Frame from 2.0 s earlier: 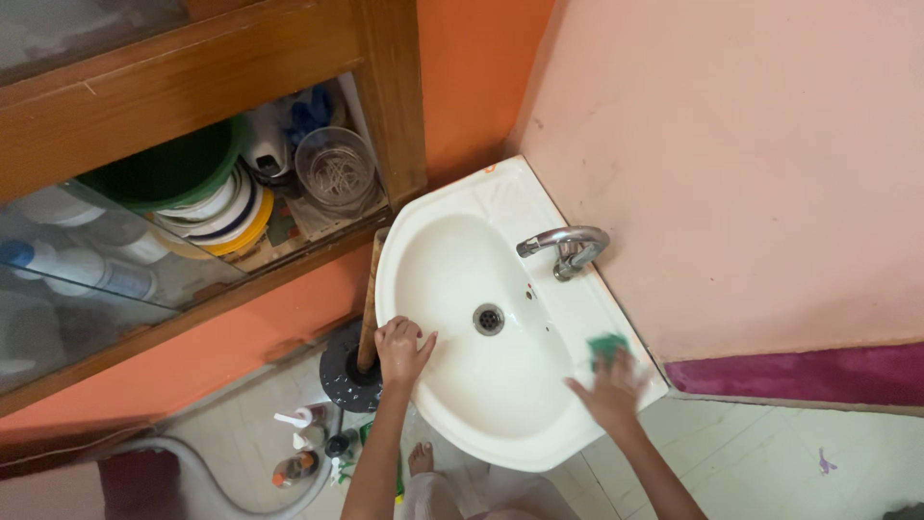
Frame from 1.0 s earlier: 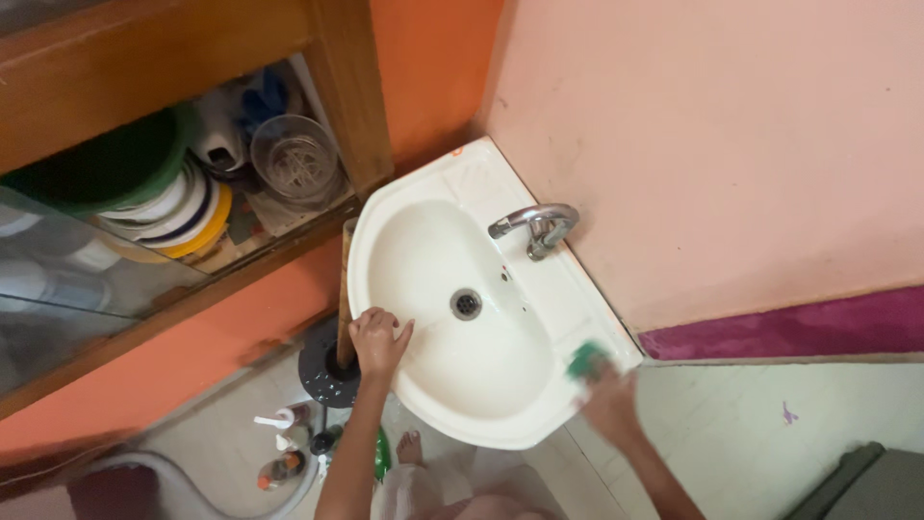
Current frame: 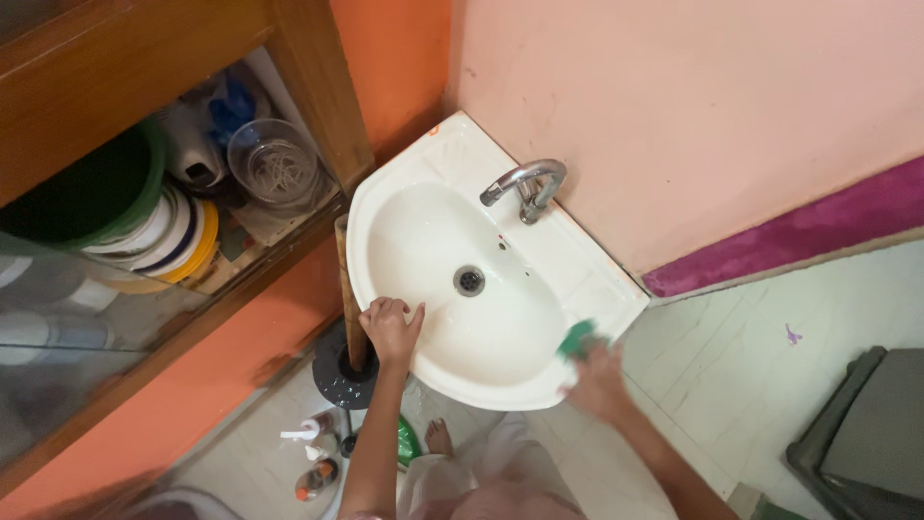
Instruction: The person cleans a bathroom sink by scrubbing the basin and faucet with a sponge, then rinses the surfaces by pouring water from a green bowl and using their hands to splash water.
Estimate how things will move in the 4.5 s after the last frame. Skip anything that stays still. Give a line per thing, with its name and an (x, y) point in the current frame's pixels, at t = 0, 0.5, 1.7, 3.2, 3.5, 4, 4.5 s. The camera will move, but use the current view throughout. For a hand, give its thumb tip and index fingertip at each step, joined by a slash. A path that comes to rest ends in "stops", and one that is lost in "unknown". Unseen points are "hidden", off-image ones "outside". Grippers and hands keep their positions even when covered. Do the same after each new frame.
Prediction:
green scrub sponge: (577, 341) (505, 378) (468, 359) (455, 338) (458, 324) (432, 334) (447, 361)
right hand: (561, 386)/(575, 349) (492, 440)/(497, 382) (466, 379)/(471, 363) (460, 363)/(469, 335) (424, 358)/(436, 329) (425, 358)/(431, 342) (450, 377)/(456, 362)

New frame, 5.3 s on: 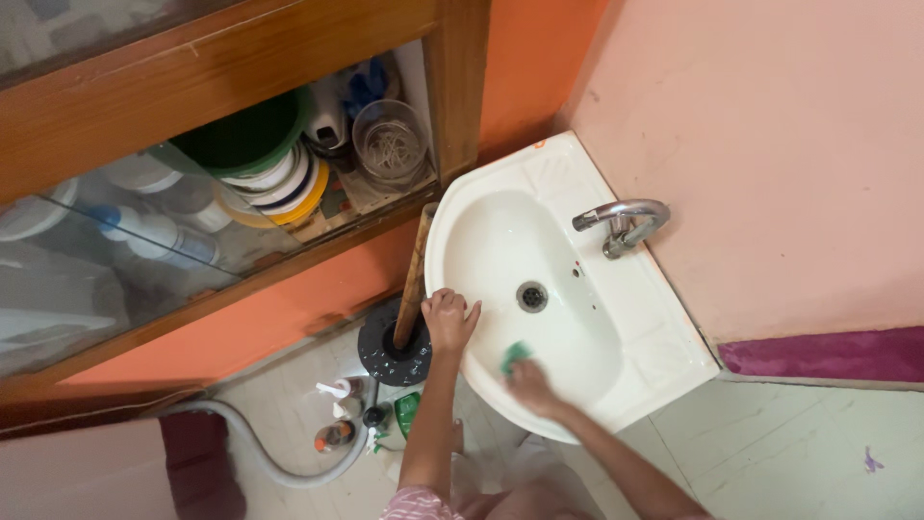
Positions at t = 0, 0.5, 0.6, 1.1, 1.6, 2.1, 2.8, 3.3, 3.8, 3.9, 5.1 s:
green scrub sponge: (515, 357) (501, 364) (503, 388) (517, 388) (512, 383) (561, 353) (509, 381) (541, 408) (531, 391) (561, 391) (454, 284)
left hand: (478, 305)/(463, 310) (476, 304)/(462, 311) (476, 305)/(462, 311) (475, 302)/(461, 308) (477, 303)/(462, 309) (476, 304)/(461, 310) (477, 302)/(462, 308) (478, 301)/(463, 308) (485, 300)/(467, 296) (484, 300)/(462, 291) (412, 330)/(418, 330)
right hand: (500, 384)/(512, 369) (490, 391)/(497, 373) (501, 411)/(504, 392) (518, 409)/(529, 395) (517, 419)/(524, 395) (542, 368)/(558, 348) (504, 408)/(508, 378) (536, 446)/(532, 411) (521, 426)/(531, 389) (551, 419)/(562, 387) (448, 324)/(447, 288)

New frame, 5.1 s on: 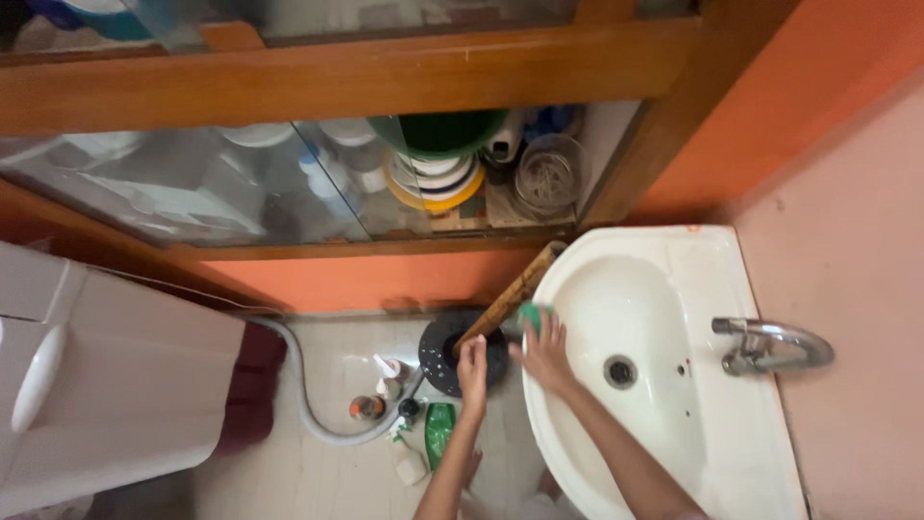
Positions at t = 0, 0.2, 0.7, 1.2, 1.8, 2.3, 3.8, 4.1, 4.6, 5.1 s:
green scrub sponge: (533, 315) (522, 367) (671, 252) (682, 257) (629, 244) (709, 280) (667, 251) (625, 245) (646, 243) (575, 266)
left hand: (478, 340)/(482, 341) (483, 342)/(491, 343) (555, 333)/(522, 330) (553, 331)/(515, 310) (551, 332)/(515, 309) (549, 332)/(514, 309) (571, 342)/(523, 294) (568, 337)/(528, 291) (564, 335)/(530, 291) (566, 329)/(530, 291)
right hand: (511, 349)/(525, 315) (517, 408)/(515, 374) (627, 252)/(670, 239) (639, 253)/(683, 243) (619, 270)/(640, 240) (644, 292)/(681, 272) (629, 250)/(671, 238) (605, 269)/(627, 242) (607, 268)/(634, 238) (558, 311)/(575, 262)

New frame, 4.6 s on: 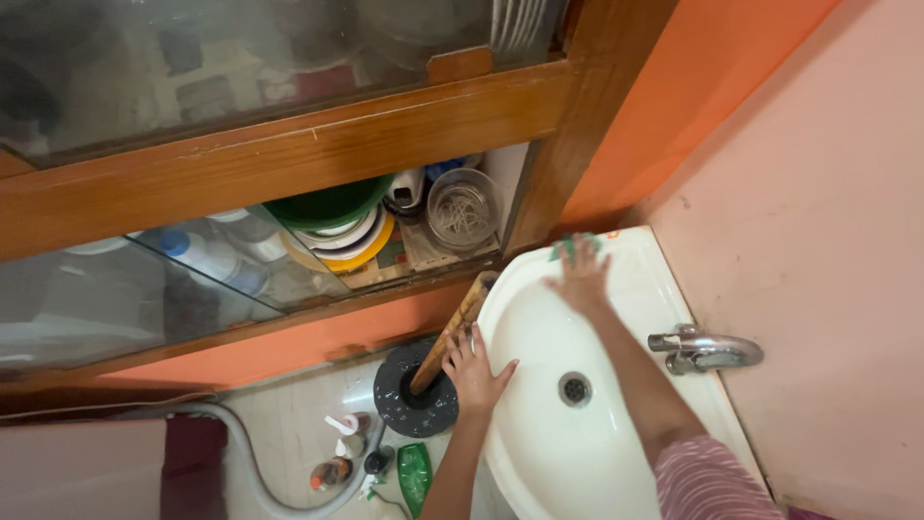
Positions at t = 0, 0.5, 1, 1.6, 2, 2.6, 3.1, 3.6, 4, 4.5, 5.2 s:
green scrub sponge: (575, 247) (512, 285) (487, 310) (498, 290) (493, 287) (586, 276) (567, 328) (533, 421) (520, 330) (530, 393) (569, 377)
right hand: (544, 279)/(563, 243) (505, 334)/(511, 281) (516, 338)/(498, 306) (542, 329)/(510, 290) (528, 319)/(505, 292) (588, 312)/(585, 273) (576, 384)/(562, 328) (565, 492)/(528, 423) (512, 390)/(515, 337) (544, 434)/(524, 393) (566, 435)/(559, 379)

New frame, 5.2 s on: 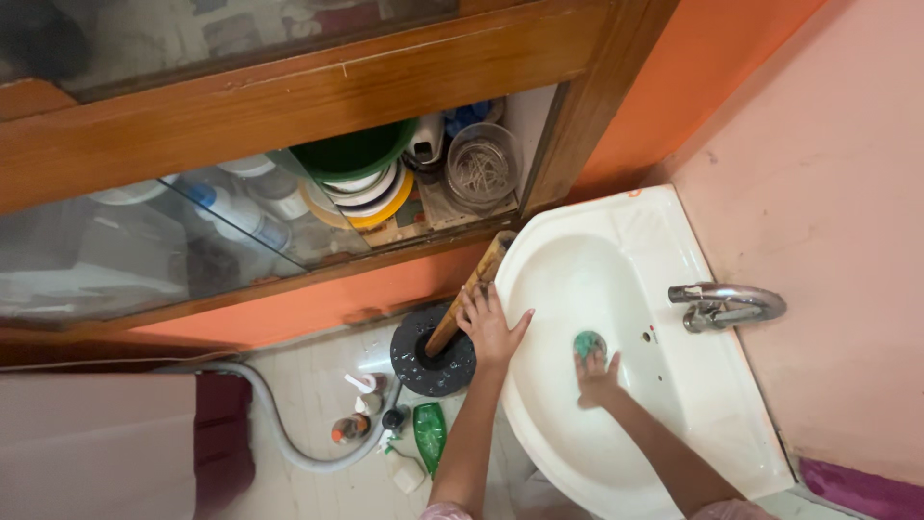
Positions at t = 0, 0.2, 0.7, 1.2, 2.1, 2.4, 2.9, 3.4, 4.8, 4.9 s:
green scrub sponge: (586, 344) (584, 338) (587, 303) (624, 370) (613, 293) (613, 346) (608, 371) (663, 259) (746, 361) (727, 330)
right hand: (582, 401)/(576, 347) (577, 397)/(575, 344) (596, 349)/(581, 315) (641, 395)/(624, 360) (635, 346)/(626, 328) (636, 373)/(622, 354) (621, 396)/(607, 382) (627, 308)/(650, 272) (653, 373)/(702, 344) (643, 353)/(687, 318)

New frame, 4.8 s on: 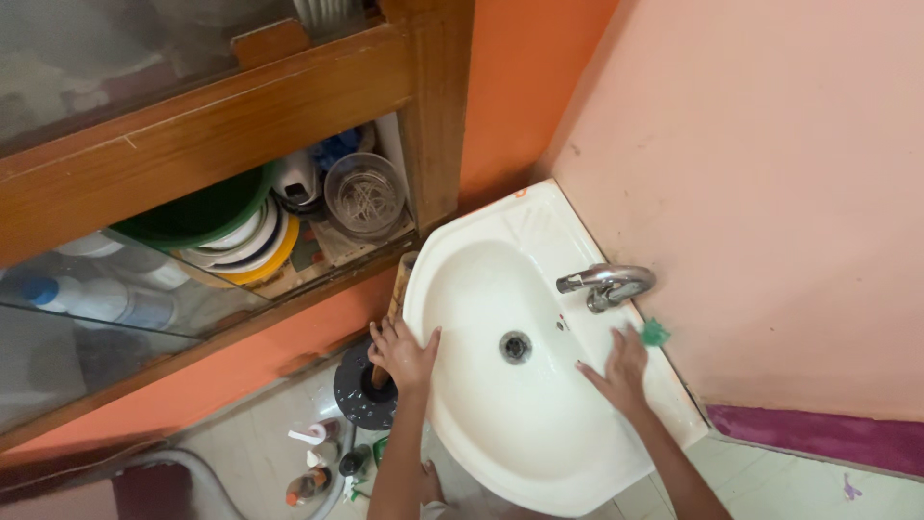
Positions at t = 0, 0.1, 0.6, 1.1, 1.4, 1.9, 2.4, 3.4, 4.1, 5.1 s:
green scrub sponge: (654, 334) (635, 307) (631, 384) (576, 368) (575, 403) (598, 402) (633, 427) hidden hidden (582, 413)
left hand: (437, 329)/(397, 317) (436, 329)/(397, 318) (437, 328)/(397, 316) (436, 330)/(394, 317) (440, 328)/(397, 313) (440, 330)/(397, 312) (440, 333)/(394, 328) (411, 353)/(388, 349) (574, 398)/(561, 389) (535, 423)/(533, 420)
right hand: (576, 363)/(614, 325) (566, 345)/(599, 303) (599, 392)/(630, 369) (562, 408)/(563, 367) (537, 437)/(552, 405) (556, 438)/(573, 407) (579, 457)/(597, 421) (468, 455)/(480, 427) (618, 432)/(621, 421) (562, 412)/(570, 403)

